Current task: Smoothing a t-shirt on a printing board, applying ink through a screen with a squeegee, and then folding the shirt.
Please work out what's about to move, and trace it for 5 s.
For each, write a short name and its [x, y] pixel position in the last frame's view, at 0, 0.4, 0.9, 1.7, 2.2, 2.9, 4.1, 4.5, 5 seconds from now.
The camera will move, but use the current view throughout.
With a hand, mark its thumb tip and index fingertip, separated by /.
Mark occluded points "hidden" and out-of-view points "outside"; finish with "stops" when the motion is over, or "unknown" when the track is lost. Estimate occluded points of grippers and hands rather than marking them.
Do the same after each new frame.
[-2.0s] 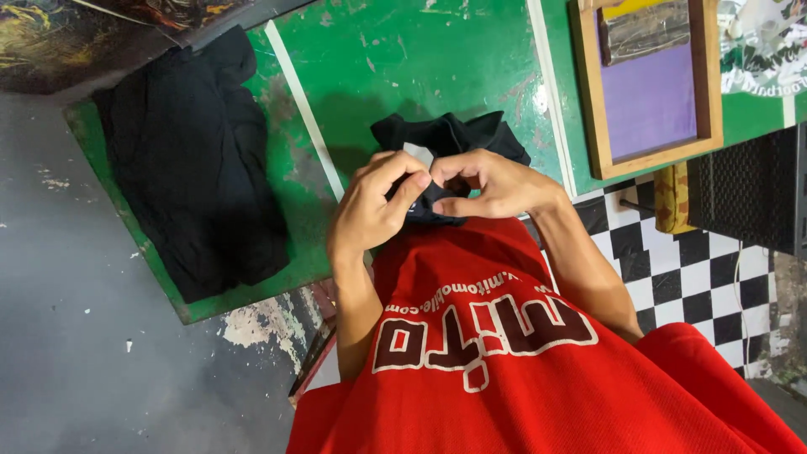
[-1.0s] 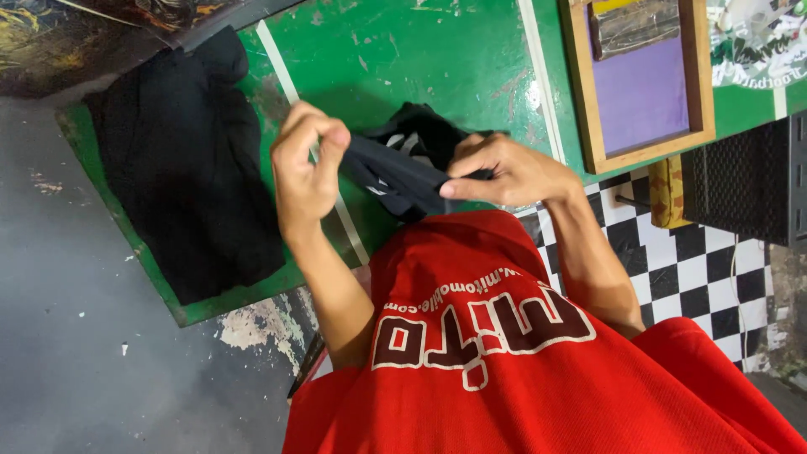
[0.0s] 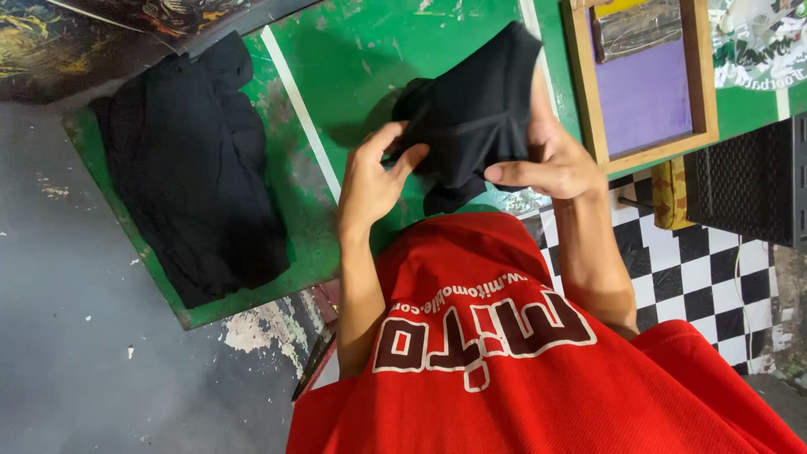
black t-shirt with white lettering: [467, 120] [454, 107] [428, 135] [429, 121] [436, 126] [453, 134] [480, 148] [486, 140] [474, 141]
left hand: [421, 148]/[412, 130] [400, 141]/[393, 157] [409, 136]/[414, 122] [412, 162]/[396, 172] [392, 158]/[380, 153] [385, 181]/[370, 169] [414, 183]/[418, 176] [420, 179]/[427, 176] [396, 177]/[404, 176]
right hand: [487, 172]/[512, 51] [527, 59]/[531, 38] [466, 117]/[418, 162] [430, 158]/[434, 143] [426, 166]/[447, 129] [523, 126]/[523, 111] [462, 148]/[475, 158] [438, 179]/[445, 157] [471, 151]/[481, 131]

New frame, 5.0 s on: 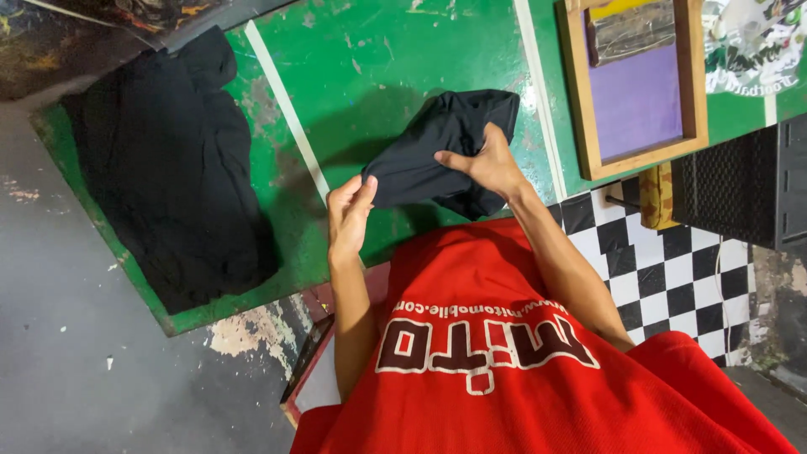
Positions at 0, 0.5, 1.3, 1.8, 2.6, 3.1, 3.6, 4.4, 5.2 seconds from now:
black t-shirt with white lettering: [448, 149] [437, 157] [449, 145] [449, 158] [447, 153] [435, 159] [450, 146] [431, 149] [416, 144]
left hand: [370, 184]/[378, 184] [348, 198]/[354, 192] [436, 198]/[434, 183] [407, 185]/[411, 188] [412, 180]/[399, 145] [368, 167]/[369, 153] [402, 162]/[408, 147] [359, 179]/[313, 139] [325, 150]/[324, 139]
right hand: [444, 159]/[454, 138] [462, 138]/[470, 129] [430, 203]/[428, 197] [452, 170]/[452, 165] [411, 159]/[410, 159] [482, 99]/[488, 103] [426, 146]/[454, 109] [455, 129]/[452, 115] [443, 174]/[450, 167]

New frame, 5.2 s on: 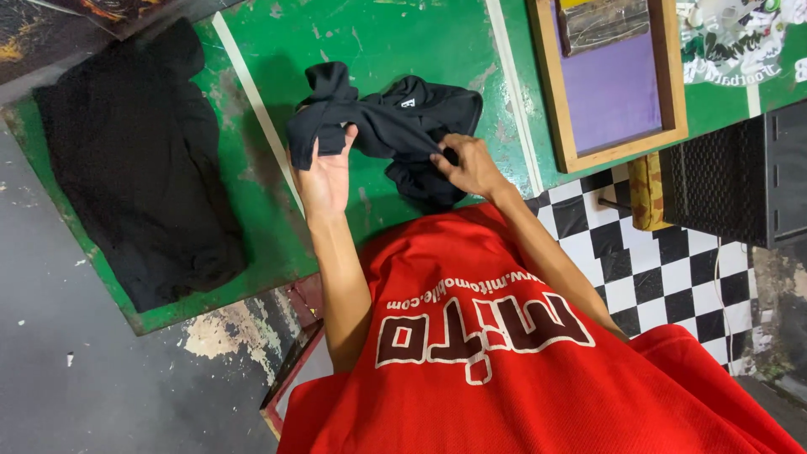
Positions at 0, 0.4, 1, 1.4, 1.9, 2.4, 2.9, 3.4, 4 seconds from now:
black t-shirt with white lettering: [403, 129] [395, 130] [392, 139] [403, 131] [423, 98] [369, 49] [384, 102] [380, 117] [382, 112]
left hand: [310, 132]/[308, 119] [294, 140]/[301, 123] [286, 161]/[288, 153] [361, 176]/[326, 132] [349, 73]/[336, 56] [339, 163]/[327, 149] [387, 209]/[375, 190] [400, 214]/[392, 202] [400, 203]/[394, 204]
right hand: [431, 162]/[438, 155] [409, 171]/[400, 158] [429, 185]/[425, 186] [432, 145]/[425, 138] [452, 58]/[456, 56] [486, 87]/[487, 79] [416, 162]/[424, 178] [397, 192]/[404, 201] [396, 194]/[403, 203]

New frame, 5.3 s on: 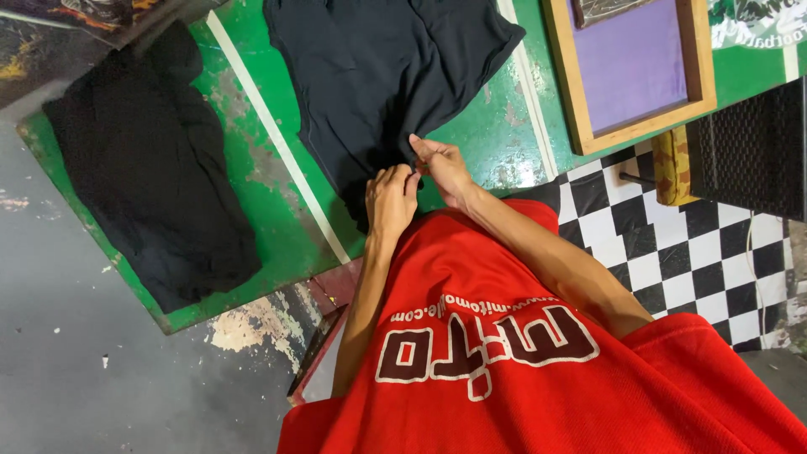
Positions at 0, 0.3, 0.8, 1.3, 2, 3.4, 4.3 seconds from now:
black t-shirt with white lettering: [378, 82] [381, 84] [384, 82] [388, 92] stops
left hand: [417, 176]/[410, 176] [417, 188]/[408, 193] [429, 174]/[413, 158] [430, 203]/[418, 207] [429, 174]/[428, 161] [430, 173]/[429, 160] [428, 173]/[420, 152]
right hand: [410, 141]/[406, 153] [421, 133]/[416, 143] [435, 127]/[433, 136] [445, 122]/[443, 127] [443, 121]/[439, 125] [414, 152]/[425, 150] [426, 157]/[428, 152]

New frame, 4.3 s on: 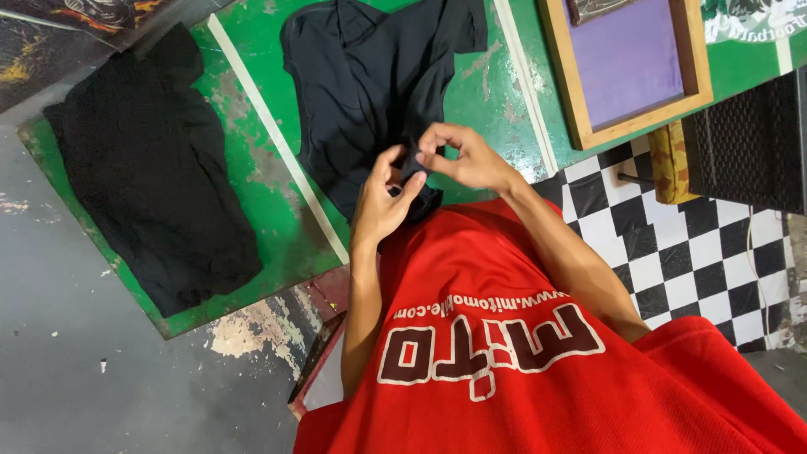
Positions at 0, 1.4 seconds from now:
black t-shirt with white lettering: [372, 101] [384, 121]
left hand: [420, 176]/[411, 155] [411, 184]/[410, 174]
right hand: [417, 160]/[419, 155] [439, 179]/[442, 176]

